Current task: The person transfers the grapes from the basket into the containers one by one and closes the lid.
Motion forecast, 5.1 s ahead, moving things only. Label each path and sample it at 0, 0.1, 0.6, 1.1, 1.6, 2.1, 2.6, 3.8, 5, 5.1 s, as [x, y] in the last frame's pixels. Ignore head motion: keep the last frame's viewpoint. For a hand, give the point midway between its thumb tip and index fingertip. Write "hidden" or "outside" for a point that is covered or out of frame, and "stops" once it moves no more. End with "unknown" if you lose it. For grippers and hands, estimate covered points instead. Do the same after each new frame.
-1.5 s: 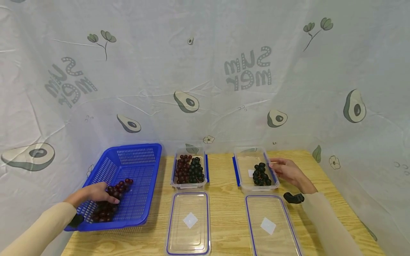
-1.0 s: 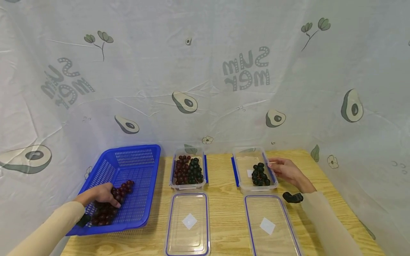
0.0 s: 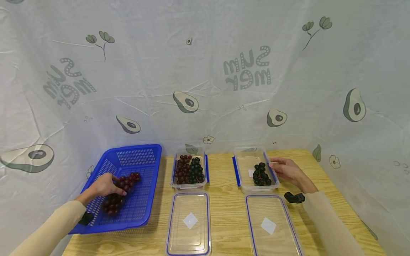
bunch of red grapes: [120, 193] [121, 191] [126, 192] [127, 193] [125, 185] [130, 168] [140, 151] [191, 138] [241, 155] [243, 157]
left hand: [126, 186] [126, 185] [133, 188] [135, 188] [132, 177] [136, 160] [145, 144] [197, 130] [247, 150] [248, 151]

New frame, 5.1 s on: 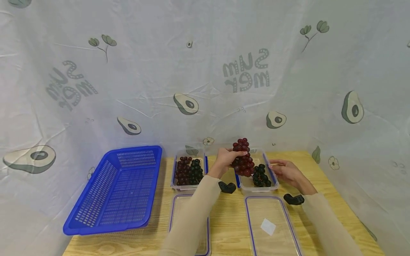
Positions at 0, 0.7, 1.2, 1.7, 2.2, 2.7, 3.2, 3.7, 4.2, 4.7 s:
bunch of red grapes: [243, 158] [256, 166] [257, 169] [257, 171] [255, 172] [248, 171] stops
left hand: [248, 152] [258, 160] [257, 162] [258, 164] [258, 167] [252, 154] [241, 151] [230, 171] [232, 199] [246, 220]
right hand: [272, 163] [273, 163] [272, 163] [273, 163] [273, 163] [273, 163] [273, 164] [283, 167] [290, 187] [291, 207]

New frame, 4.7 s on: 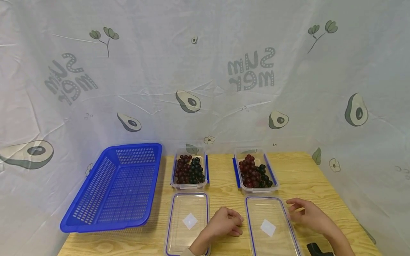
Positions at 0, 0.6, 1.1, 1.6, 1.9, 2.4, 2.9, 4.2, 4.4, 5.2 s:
clear lid with blue trim: [272, 228] [272, 228] [271, 229] [275, 227] [270, 204] [259, 173] [254, 162] [253, 153] [254, 145] [253, 160]
left hand: [247, 220] [252, 225] [254, 227] [254, 225] [250, 203] [242, 170] [238, 157] [238, 151] [238, 146] [237, 154]
right hand: [292, 208] [294, 222] [294, 224] [302, 220] [294, 196] [282, 167] [274, 157] [275, 151] [276, 146] [272, 154]

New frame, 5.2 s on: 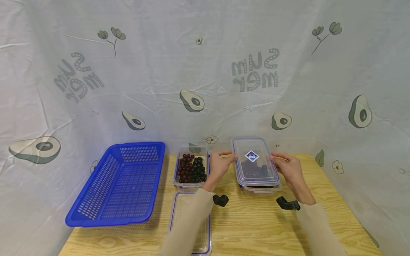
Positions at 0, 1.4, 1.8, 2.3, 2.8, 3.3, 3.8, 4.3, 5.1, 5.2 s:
left hand: [239, 154] [247, 164] [247, 166] [247, 166] [247, 166] [247, 166] [247, 167] [247, 166] [245, 165] [243, 164]
right hand: [275, 155] [275, 163] [276, 166] [276, 166] [278, 169] [276, 171] stops

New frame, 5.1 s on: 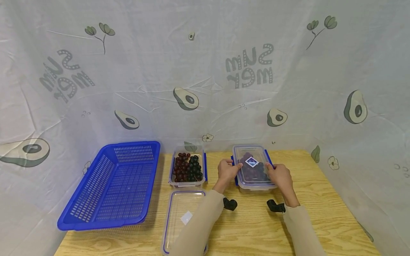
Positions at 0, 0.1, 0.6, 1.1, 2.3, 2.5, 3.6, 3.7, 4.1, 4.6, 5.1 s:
left hand: [241, 163] [239, 162] [237, 162] [242, 163] [243, 167] [243, 166] [203, 185] [198, 192] [179, 211] [172, 213] [174, 216]
right hand: [272, 169] [272, 169] [272, 169] [272, 167] [273, 167] [273, 167] [236, 182] [229, 191] [211, 220] [210, 219] [215, 218]

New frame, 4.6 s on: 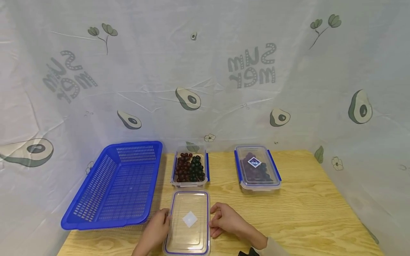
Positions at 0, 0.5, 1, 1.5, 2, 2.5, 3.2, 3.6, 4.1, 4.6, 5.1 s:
clear lid with blue trim: [188, 222] [193, 224] [196, 200] [191, 166] [190, 157] [190, 157] [189, 145] [189, 148] [190, 155] [190, 159] [190, 163]
left hand: [174, 213] [177, 216] [178, 195] [176, 161] [177, 155] [176, 157] [174, 146] [174, 147] [177, 151] [180, 157] [179, 164]
right hand: [212, 219] [217, 218] [222, 194] [216, 165] [211, 152] [210, 152] [210, 146] [213, 144] [210, 151] [207, 157] [207, 160]

